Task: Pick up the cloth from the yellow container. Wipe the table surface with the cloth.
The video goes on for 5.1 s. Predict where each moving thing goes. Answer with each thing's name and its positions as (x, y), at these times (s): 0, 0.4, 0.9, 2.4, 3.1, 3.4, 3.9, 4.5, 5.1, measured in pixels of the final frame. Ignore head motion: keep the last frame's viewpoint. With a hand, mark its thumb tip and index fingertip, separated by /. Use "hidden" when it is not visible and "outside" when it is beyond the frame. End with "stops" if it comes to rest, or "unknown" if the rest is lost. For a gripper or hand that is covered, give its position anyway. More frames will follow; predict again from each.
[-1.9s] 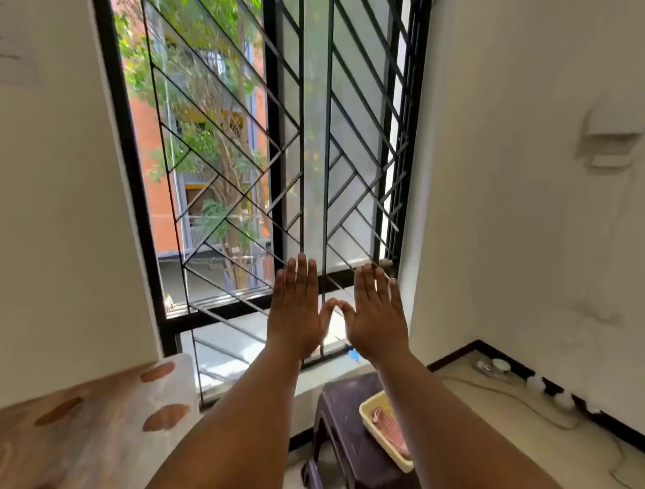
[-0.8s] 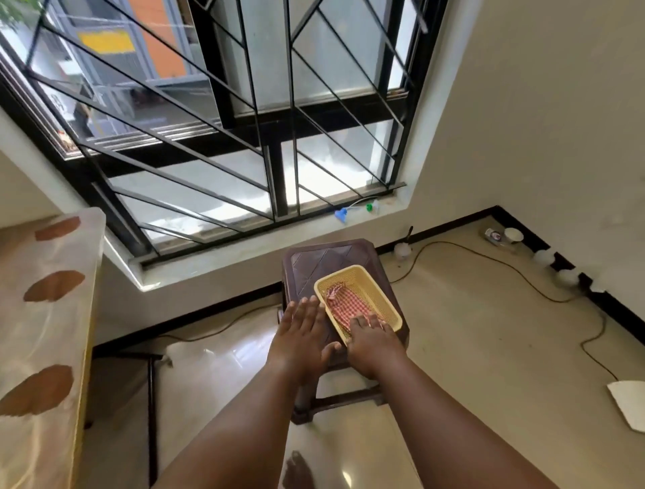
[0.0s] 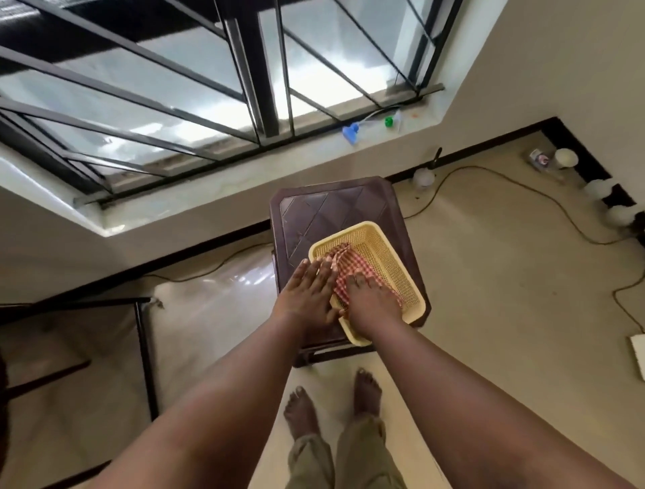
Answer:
red and white checkered cloth: (356, 273) (356, 272) (349, 265) outside outside outside outside outside outside
left hand: (343, 302)/(336, 260) (345, 291)/(334, 252) (319, 269)/(303, 224) outside outside outside outside outside outside
right hand: (346, 303)/(350, 269) (352, 298)/(350, 269) (367, 279)/(358, 275) outside outside outside outside outside outside

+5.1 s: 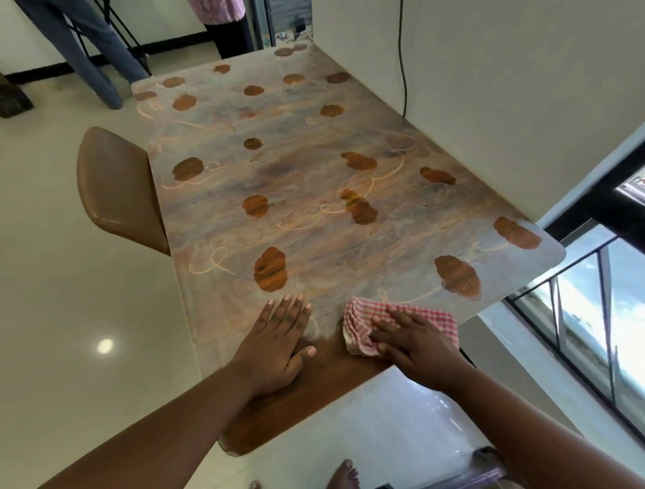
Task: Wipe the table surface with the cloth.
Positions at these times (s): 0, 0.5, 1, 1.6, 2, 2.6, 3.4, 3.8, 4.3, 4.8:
red and white checkered cloth: (396, 326) (418, 317) (435, 313) (486, 275) (518, 268) (536, 235) (525, 219) (517, 222) (506, 231) (490, 234)
left hand: (314, 346)/(309, 301) (334, 319)/(330, 277) (357, 308)/(353, 266) (411, 270)/(402, 235) (429, 254)/(417, 221) (453, 242)/(439, 209) (454, 240)/(439, 211) (452, 239)/(432, 211) (438, 248)/(416, 219) (423, 262)/(406, 230)
right hand: (381, 343)/(367, 327) (403, 329)/(392, 317) (427, 327)/(418, 317) (476, 288)/(464, 280) (511, 284)/(498, 279) (521, 245)/(511, 240) (513, 225)/(504, 221) (506, 233)/(491, 225) (491, 246)/(476, 236) (471, 241)/(459, 233)

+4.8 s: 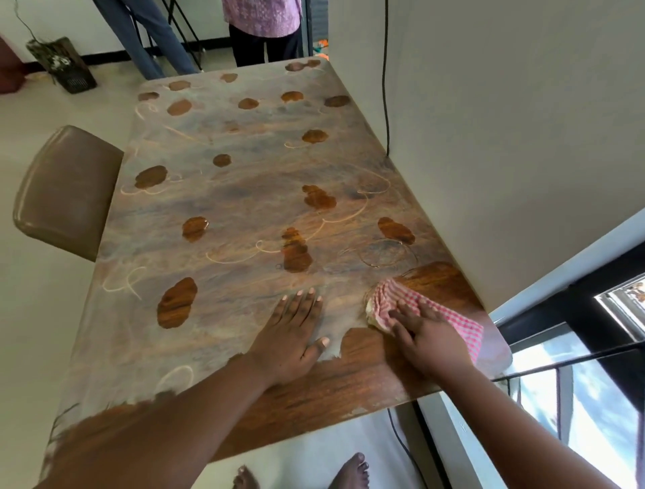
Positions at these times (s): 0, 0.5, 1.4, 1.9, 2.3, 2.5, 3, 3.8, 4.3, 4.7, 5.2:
red and white checkered cloth: (420, 318) (376, 321) (419, 390) (473, 364) (284, 394) (264, 394) (253, 370) (306, 350) (255, 348) (202, 376) (157, 395)
left hand: (327, 336)/(318, 294) (277, 339)/(272, 296) (235, 359)/(246, 305) (285, 345)/(283, 296) (230, 337)/(216, 300) (180, 352)/(164, 317) (179, 362)/(169, 314) (204, 346)/(200, 302) (147, 359)/(127, 324) (125, 363)/(103, 331) (81, 364)/(71, 329)
right hand: (394, 322)/(389, 306) (342, 327)/(342, 313) (402, 412)/(398, 403) (453, 388)/(451, 370) (257, 431)/(252, 419) (240, 436)/(237, 428) (221, 395)/(224, 380) (278, 369)/(277, 355) (240, 394)/(236, 388) (182, 433)/(180, 425) (119, 439)/(126, 423)

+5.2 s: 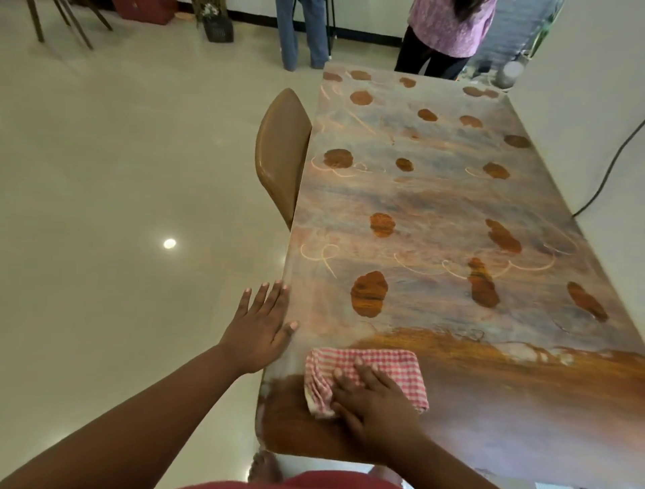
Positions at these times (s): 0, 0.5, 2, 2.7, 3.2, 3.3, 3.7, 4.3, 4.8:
red and white checkered cloth: (365, 378) (312, 363) (313, 314) (344, 310) (374, 322) (386, 303) (337, 292) (312, 264) (405, 297)
left hand: (294, 320)/(283, 283) (256, 333)/(263, 292) (235, 338)/(245, 293) (291, 315)/(268, 277) (300, 293)/(267, 261) (304, 295)/(272, 262) (297, 292)/(264, 258) (287, 318)/(248, 281) (332, 303)/(305, 259)
right hand: (336, 407)/(324, 390) (279, 389)/(274, 367) (279, 327)/(276, 312) (324, 331)/(315, 324) (354, 343)/(341, 331) (364, 318)/(353, 307) (315, 309)/(304, 295) (300, 270)/(289, 265) (387, 307)/(378, 295)

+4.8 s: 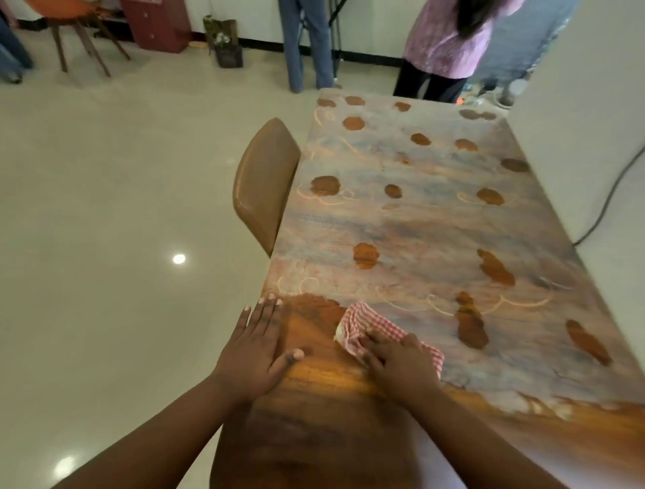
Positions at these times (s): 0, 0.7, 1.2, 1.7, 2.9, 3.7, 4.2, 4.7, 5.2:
red and white checkered cloth: (385, 339) (433, 369) (473, 352) (492, 353) (576, 365) (643, 390) (640, 390) (605, 351) (529, 336)
left hand: (299, 350)/(277, 298) (348, 371)/(335, 311) (422, 370)/(392, 315) (442, 365)/(396, 311) (503, 370)/(475, 311) (557, 357)/(526, 304) (548, 344)/(517, 296) (514, 343)/(483, 293) (488, 340)/(458, 292)
right hand: (365, 350)/(358, 335) (406, 367)/(401, 348) (458, 352)/(443, 334) (488, 355)/(469, 334) (547, 364)/(532, 344) (644, 384)/(624, 385) (639, 380)/(617, 374) (580, 342)/(564, 333) (501, 336)/(491, 317)

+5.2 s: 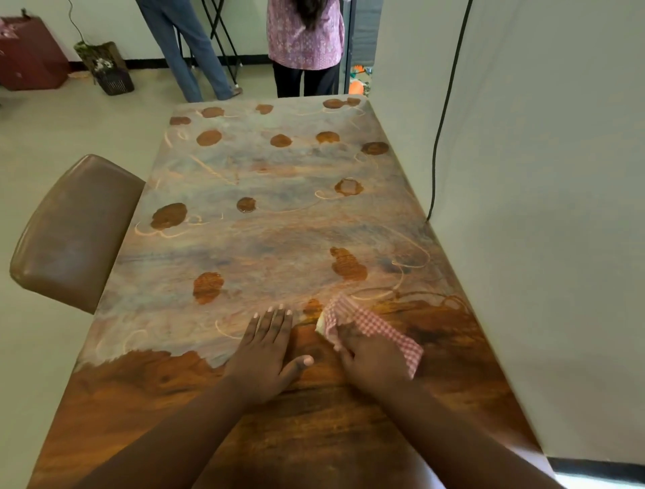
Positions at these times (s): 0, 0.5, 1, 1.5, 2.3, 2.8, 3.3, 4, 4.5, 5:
red and white checkered cloth: (369, 332) (345, 337) (322, 339) (295, 332) (249, 367) (187, 366) (137, 381) (94, 438) (102, 365) outside
left hand: (310, 356)/(289, 306) (282, 369)/(269, 315) (251, 387)/(231, 333) (208, 391)/(187, 339) (102, 376)/(123, 317) (69, 373)/(91, 312) (34, 405)/(45, 343) (33, 388)/(70, 315) (1, 368)/(58, 298) (13, 374)/(81, 304)
right hand: (339, 342)/(337, 320) (311, 340)/(313, 331) (289, 342)/(278, 313) (248, 342)/(253, 309) (206, 368)/(228, 334) (138, 386)/(161, 346) (82, 417)/(93, 376) (15, 486)/(58, 447) (63, 351)/(95, 313) outside/(44, 467)

